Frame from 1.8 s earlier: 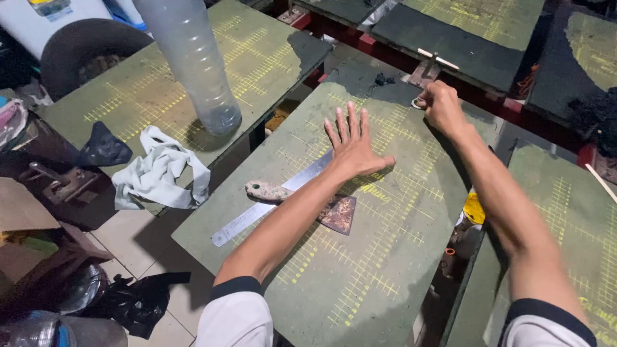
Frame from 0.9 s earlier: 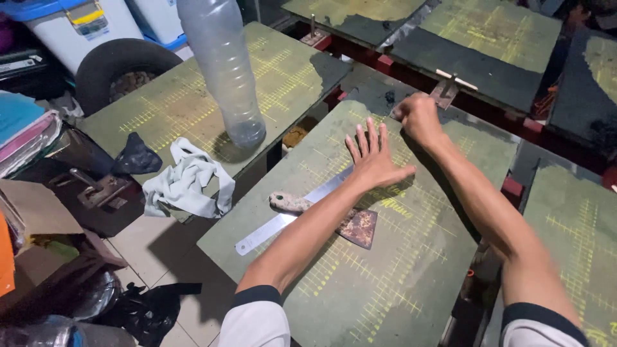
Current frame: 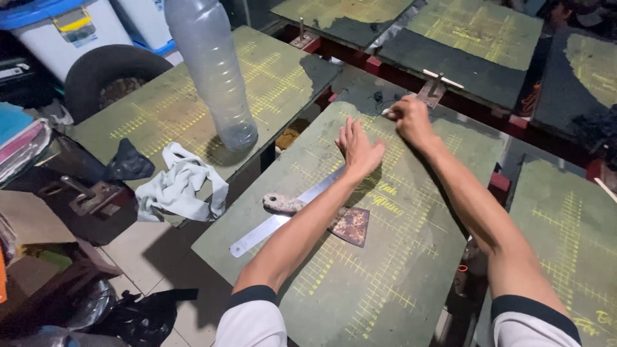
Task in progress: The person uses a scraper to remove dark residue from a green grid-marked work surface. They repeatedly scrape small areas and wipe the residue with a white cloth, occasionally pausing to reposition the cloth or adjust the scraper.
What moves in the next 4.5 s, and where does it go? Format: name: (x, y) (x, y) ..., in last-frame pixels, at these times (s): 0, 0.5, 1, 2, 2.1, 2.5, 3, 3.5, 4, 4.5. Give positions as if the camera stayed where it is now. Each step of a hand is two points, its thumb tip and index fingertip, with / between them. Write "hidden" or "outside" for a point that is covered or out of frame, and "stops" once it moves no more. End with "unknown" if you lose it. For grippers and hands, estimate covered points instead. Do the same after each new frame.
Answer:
small white cloth: (389, 113) (378, 105) (379, 91) (296, 47) (288, 42) (354, 105) (367, 104) (366, 108) (365, 100) (363, 98)
rusty scraper with speckled handle: (316, 213) (316, 213) (316, 213) (334, 202) (369, 165) (433, 125) (419, 147) (419, 141) (409, 134) (405, 132)
left hand: (382, 145)/(362, 121) (375, 149)/(362, 124) (365, 116)/(355, 103) (306, 42)/(309, 32) (293, 42)/(300, 29) (368, 120)/(359, 102) (366, 110)/(368, 104) (365, 115)/(364, 105) (362, 108)/(363, 99) (361, 107)/(361, 96)
right hand: (392, 114)/(390, 114) (383, 106)/(383, 108) (376, 91)/(380, 85) (320, 207)/(325, 191) (363, 174)/(358, 170) (421, 134)/(417, 128) (414, 146)/(410, 135) (413, 138)/(405, 131) (409, 131)/(400, 128) (402, 128)/(396, 124)

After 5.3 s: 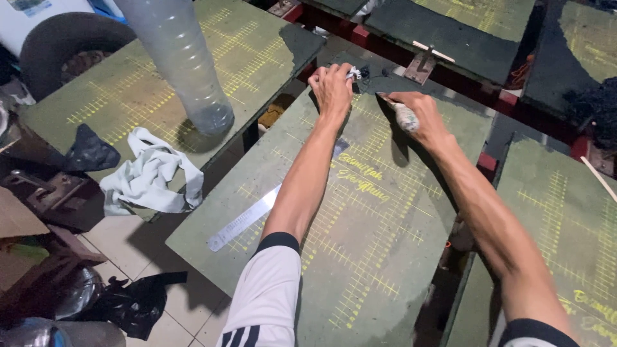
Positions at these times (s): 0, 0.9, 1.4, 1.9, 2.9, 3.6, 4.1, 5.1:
right hand: (402, 111)/(389, 98) (385, 111)/(378, 105) (386, 106)/(377, 101) (386, 105)/(376, 100) (384, 101)/(381, 98) (392, 112)/(384, 104) (394, 107)/(384, 98) (384, 107)/(376, 102)

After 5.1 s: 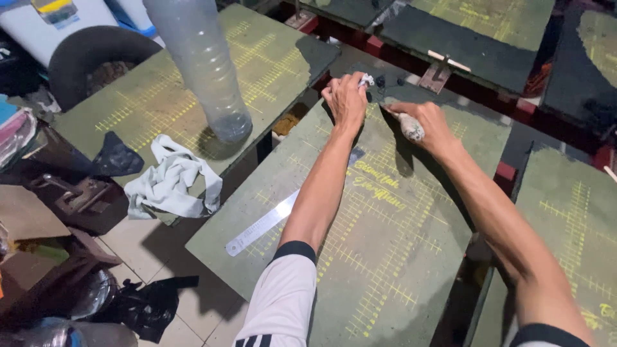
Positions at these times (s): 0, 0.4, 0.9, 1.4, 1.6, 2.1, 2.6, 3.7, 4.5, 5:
rusty scraper with speckled handle: (401, 120) (398, 112) (404, 116) (400, 108) (399, 118) (394, 114) (399, 119) (394, 118) (387, 112) (388, 109)
right hand: (396, 116)/(388, 110) (389, 108)/(383, 103) (407, 119)/(395, 108) (393, 102)/(389, 99) (397, 117)/(389, 113) (388, 110)/(379, 105) (394, 118)/(385, 110) (391, 118)/(381, 112) (381, 107)/(373, 101) (389, 106)/(378, 99)

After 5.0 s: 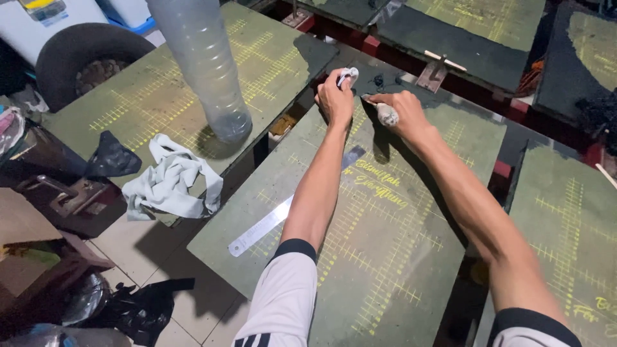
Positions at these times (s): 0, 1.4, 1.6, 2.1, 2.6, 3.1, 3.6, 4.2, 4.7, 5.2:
small white cloth: (347, 76) (347, 78) (347, 76) (356, 89) (351, 91) (349, 99) (351, 99) (349, 104) (352, 91) (350, 102)
rusty scraper with speckled handle: (379, 110) (380, 111) (376, 110) (411, 100) (408, 103) (408, 103) (404, 103) (403, 103) (394, 108) (394, 104)
left hand: (347, 83)/(346, 74) (344, 84)/(344, 76) (343, 83)/(345, 74) (352, 91)/(355, 90) (342, 92)/(346, 94) (347, 102)/(348, 97) (351, 94)/(355, 100) (343, 100)/(350, 102) (348, 91)/(350, 93) (347, 103)/(351, 102)
right hand: (380, 107)/(369, 100) (377, 112)/(367, 104) (374, 109)/(364, 100) (402, 98)/(396, 79) (397, 100)/(392, 84) (401, 101)/(392, 82) (397, 105)/(388, 84) (395, 103)/(387, 84) (387, 103)/(381, 88) (390, 103)/(381, 85)

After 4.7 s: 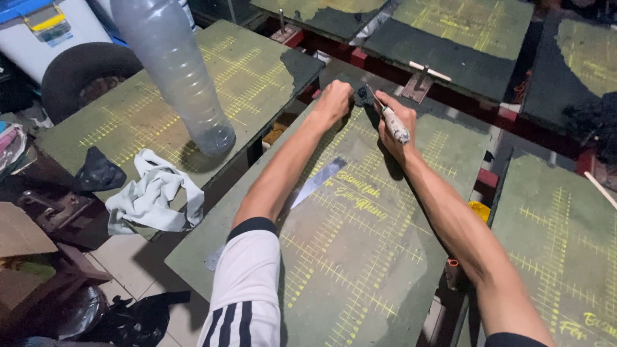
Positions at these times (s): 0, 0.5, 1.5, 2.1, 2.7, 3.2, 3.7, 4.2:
small white cloth: (349, 99) (347, 109) (337, 101) (338, 94) (341, 94) (347, 95) (343, 104) (328, 88)
left hand: (345, 99)/(347, 101) (344, 111)/(349, 110) (335, 101)/(339, 99) (329, 106)/(335, 103) (332, 89)/(333, 90) (339, 95)/(341, 96) (339, 104)/(336, 102) (323, 94)/(323, 92)

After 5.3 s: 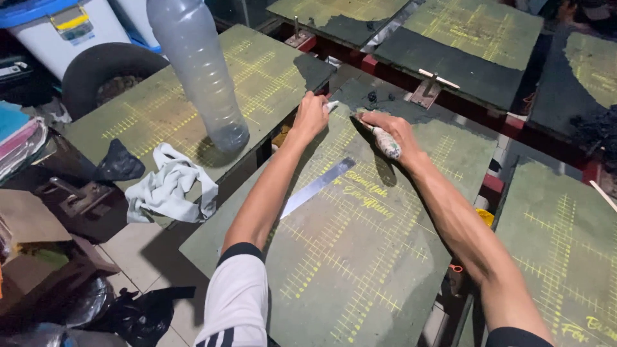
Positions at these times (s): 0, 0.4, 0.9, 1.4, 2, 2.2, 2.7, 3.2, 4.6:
small white cloth: (330, 106) (332, 98) (334, 96) (337, 95) (338, 95) (339, 96) (340, 96) (339, 97) (346, 115)
rusty scraper with speckled handle: (375, 132) (372, 127) (380, 129) (373, 125) (377, 131) (372, 127) (374, 127) (393, 104) (398, 117)
left hand: (324, 106)/(326, 103) (330, 102)/(330, 97) (331, 102)/(332, 94) (333, 102)/(335, 91) (330, 100)/(340, 92) (330, 99)/(341, 92) (333, 101)/(341, 93) (333, 100)/(337, 90) (343, 115)/(344, 118)
right hand: (371, 127)/(361, 119) (370, 124)/(362, 120) (383, 127)/(371, 124) (371, 122)/(361, 118) (372, 128)/(362, 123) (370, 124)/(360, 118) (373, 126)/(362, 120) (373, 103)/(378, 98) (386, 99)/(386, 91)

